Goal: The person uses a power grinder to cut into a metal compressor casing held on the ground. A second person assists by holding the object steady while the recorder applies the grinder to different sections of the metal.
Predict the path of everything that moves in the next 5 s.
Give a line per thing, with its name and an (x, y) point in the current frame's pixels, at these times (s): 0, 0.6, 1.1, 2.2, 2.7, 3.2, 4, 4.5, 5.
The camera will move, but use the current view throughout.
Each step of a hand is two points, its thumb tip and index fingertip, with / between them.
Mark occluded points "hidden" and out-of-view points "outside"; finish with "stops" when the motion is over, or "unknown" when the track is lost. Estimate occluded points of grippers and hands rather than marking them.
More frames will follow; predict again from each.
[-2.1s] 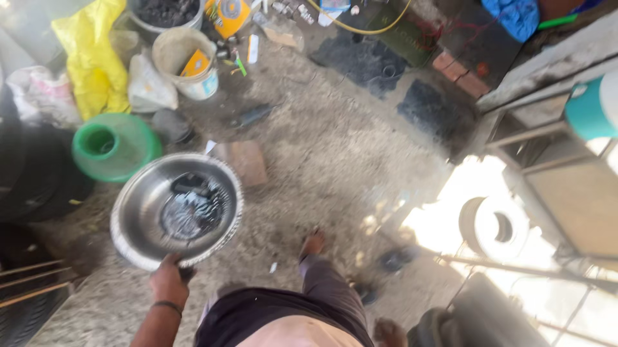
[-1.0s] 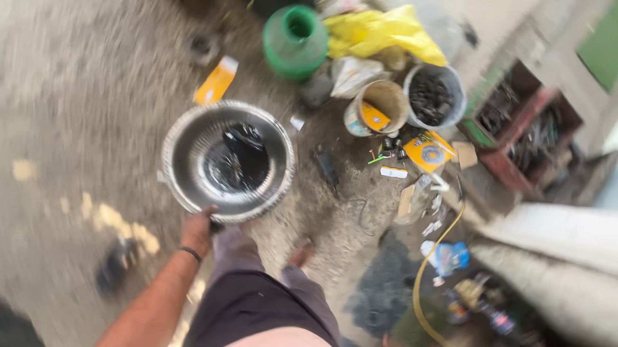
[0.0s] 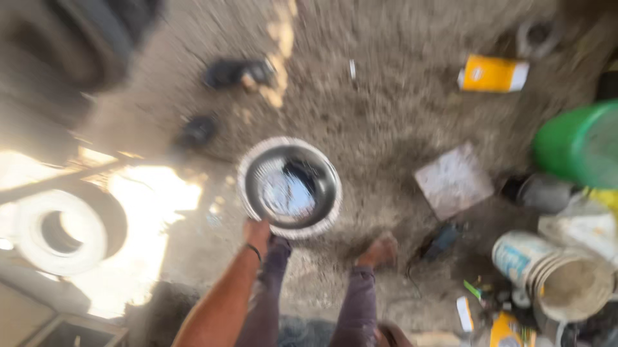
steel basin: (290, 187) (260, 167) (296, 172) stops
black metal compressor: (543, 193) (543, 193) (543, 193) (543, 193) (522, 199) (504, 205) (448, 190) (385, 220) (379, 223)
left hand: (270, 216)/(269, 216) (248, 204)/(243, 204) (398, 169)/(391, 164) (495, 171)/(504, 165) unknown
right hand: (373, 313)/(377, 305) (331, 269)/(328, 270) (357, 251)/(353, 250) (412, 233)/(406, 230) (437, 231)/(432, 228) (431, 230)/(427, 226) (386, 244)/(382, 238) (357, 276)/(353, 270) (368, 273)/(367, 272)

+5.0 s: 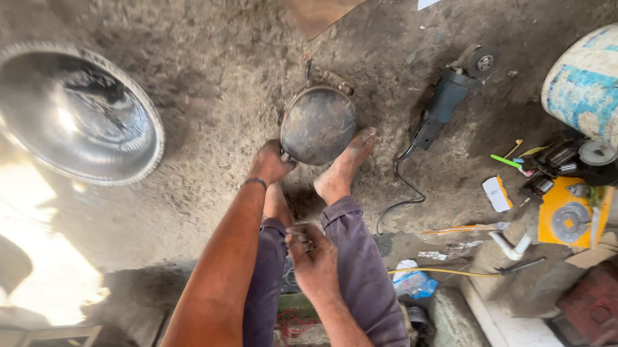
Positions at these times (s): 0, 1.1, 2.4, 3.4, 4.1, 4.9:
black metal compressor: (318, 125) (343, 168) (339, 158) (339, 158) (339, 158) (338, 165)
blue angle grinder: (449, 96) (449, 96) (438, 129) (337, 281) (379, 257) (396, 247)
left hand: (295, 161)/(285, 142) (321, 217)/(318, 204) (309, 234)/(308, 227) (344, 323)/(357, 298) (362, 308)/(371, 278) (311, 137)/(312, 141)
right hand: (288, 237)/(288, 233) (351, 205)/(373, 176) (438, 117)/(464, 109) (363, 263)/(351, 242) (380, 246)/(381, 234) (379, 246)/(384, 240)

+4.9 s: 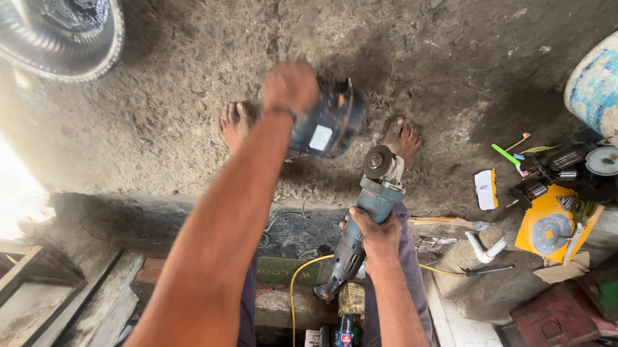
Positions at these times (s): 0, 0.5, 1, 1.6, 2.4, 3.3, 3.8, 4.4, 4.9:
black metal compressor: (326, 120) (328, 136) stops
blue angle grinder: (370, 212) (362, 197) (353, 192) stops
left hand: (301, 76)/(302, 83) (306, 135)/(291, 109) stops
right hand: (352, 211)/(359, 207) (351, 201)/(361, 192) (348, 199)/(358, 185) (347, 202)/(360, 188) stops

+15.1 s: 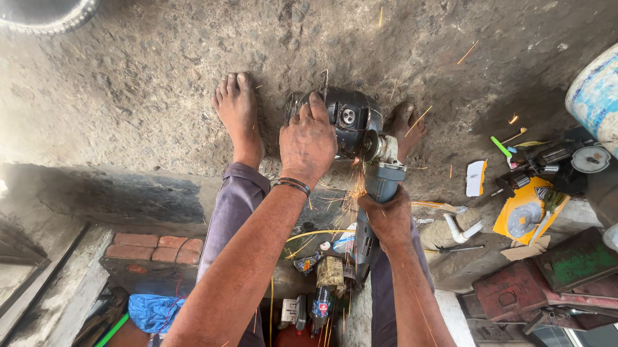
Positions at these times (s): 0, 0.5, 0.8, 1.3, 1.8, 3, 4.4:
black metal compressor: (341, 123) (342, 124) (342, 124) (342, 124) (342, 122) (348, 112) (346, 112)
left hand: (329, 126)/(310, 94) (329, 127)/(310, 94) (330, 127)/(310, 94) (330, 128)/(310, 95) (328, 124)/(310, 91) (329, 99)/(317, 76) (327, 103)/(315, 78)

